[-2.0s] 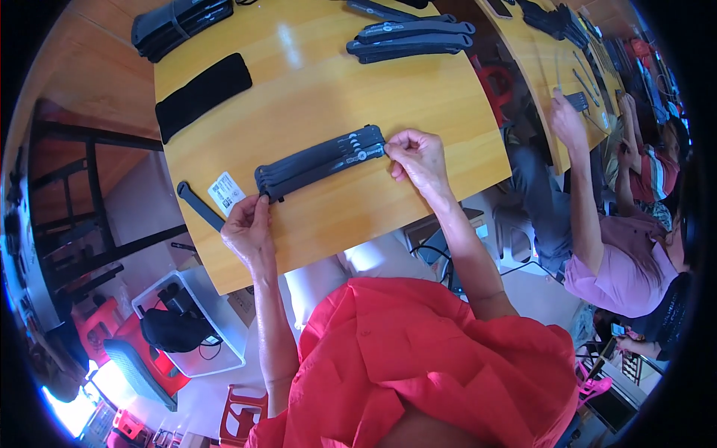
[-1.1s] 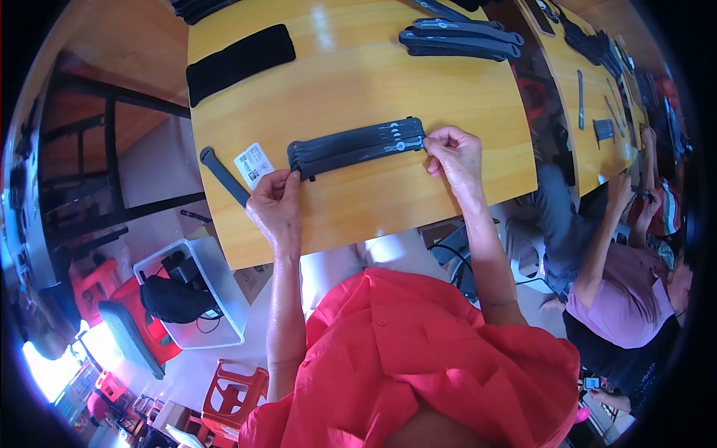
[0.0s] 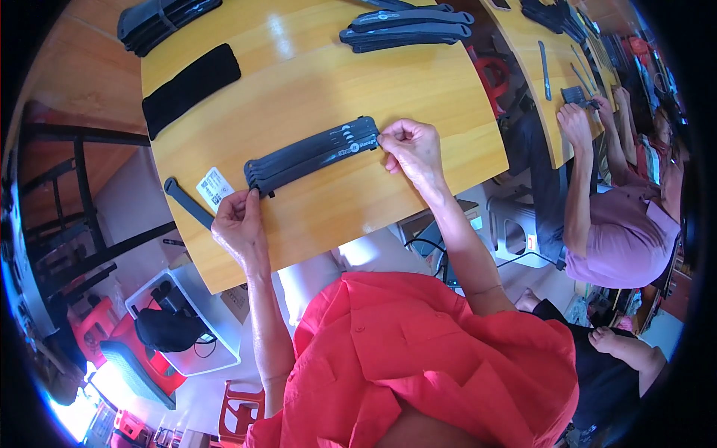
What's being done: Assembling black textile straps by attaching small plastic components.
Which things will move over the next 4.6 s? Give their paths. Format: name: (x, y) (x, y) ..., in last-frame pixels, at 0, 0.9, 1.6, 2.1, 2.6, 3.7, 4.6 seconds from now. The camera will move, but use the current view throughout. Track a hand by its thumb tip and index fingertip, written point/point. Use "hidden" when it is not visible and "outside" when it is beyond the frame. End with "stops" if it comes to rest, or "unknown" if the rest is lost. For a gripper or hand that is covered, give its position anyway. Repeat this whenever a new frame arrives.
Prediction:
right hand: (380, 136)/(382, 139) (383, 136)/(383, 138) (381, 137)/(381, 139) (381, 137)/(382, 139) (381, 137)/(382, 138) (379, 131)/(381, 134) (335, 187)/(338, 139)

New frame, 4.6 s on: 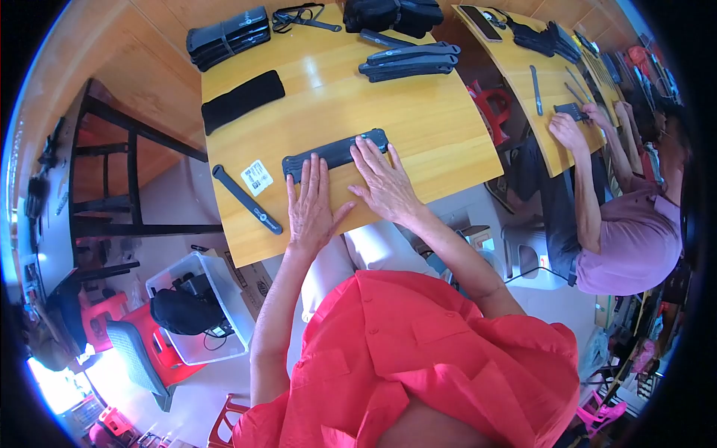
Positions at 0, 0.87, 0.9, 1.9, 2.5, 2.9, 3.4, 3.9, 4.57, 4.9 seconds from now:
dark grey strap with white logo: (245, 199) (245, 199) (245, 199) (245, 199) (246, 194) (250, 196) (257, 212) (238, 242) (254, 245) (251, 247)
right hand: (354, 187)/(358, 146) (345, 191)/(341, 154) (345, 190)/(341, 153) (356, 170)/(363, 130) (275, 244)/(263, 223) (284, 232)/(271, 220) (293, 230)/(286, 219) (307, 265)/(290, 249) (318, 269)/(307, 265) (323, 270)/(309, 266)

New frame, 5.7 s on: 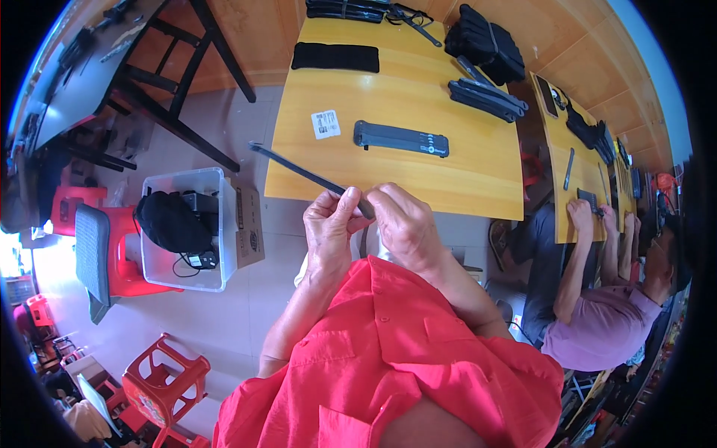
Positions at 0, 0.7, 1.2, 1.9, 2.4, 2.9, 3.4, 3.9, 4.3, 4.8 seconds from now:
dark grey strap with white logo: (311, 176) (334, 165) (335, 172) (314, 175) (321, 163) (309, 197) (322, 202) (339, 185) (351, 209) (232, 209)
dark grey strap with white logo: hidden hidden hidden hidden hidden hidden (336, 220) (367, 202) (393, 188) (526, 150)
left hand: (351, 187)/(354, 193) (355, 182)/(366, 187) (351, 184)/(363, 193) (344, 188)/(353, 192) (350, 187)/(356, 206) (350, 218)/(320, 236) (321, 223)/(324, 244) (333, 217)/(337, 244) (298, 230)/(286, 265) (171, 237)/(167, 272)
right hand: (377, 211)/(370, 197) (384, 214)/(379, 198) (388, 216)/(379, 205) (380, 214)/(373, 202) (374, 207)/(372, 204) (346, 214)/(341, 215) (343, 211)/(336, 219) (342, 214)/(353, 219) (425, 171)/(428, 189) (556, 157)/(557, 171)

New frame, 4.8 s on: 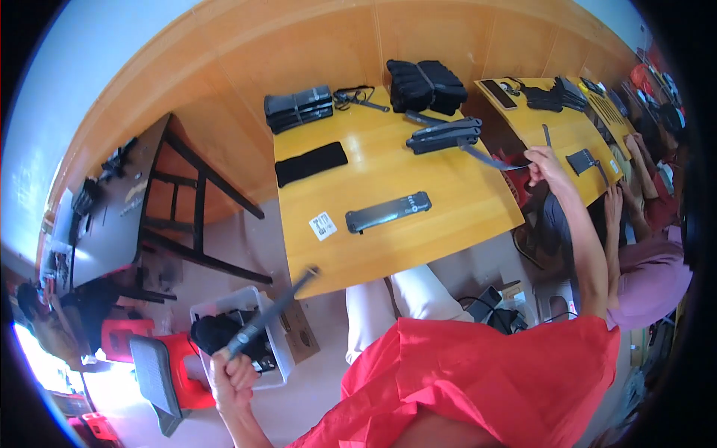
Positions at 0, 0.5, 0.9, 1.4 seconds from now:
dark grey strap with white logo: (267, 317) (300, 252) (312, 246) (312, 246)
dark grey strap with white logo: (493, 162) (481, 231) (477, 253) (416, 273)
left hand: (227, 347)/(231, 372) (305, 279)/(323, 280) (325, 280)/(345, 294) (405, 291)/(405, 292)
right hand: (521, 151)/(528, 163) (497, 204)/(506, 212) (490, 230)/(490, 228) (452, 246)/(446, 242)

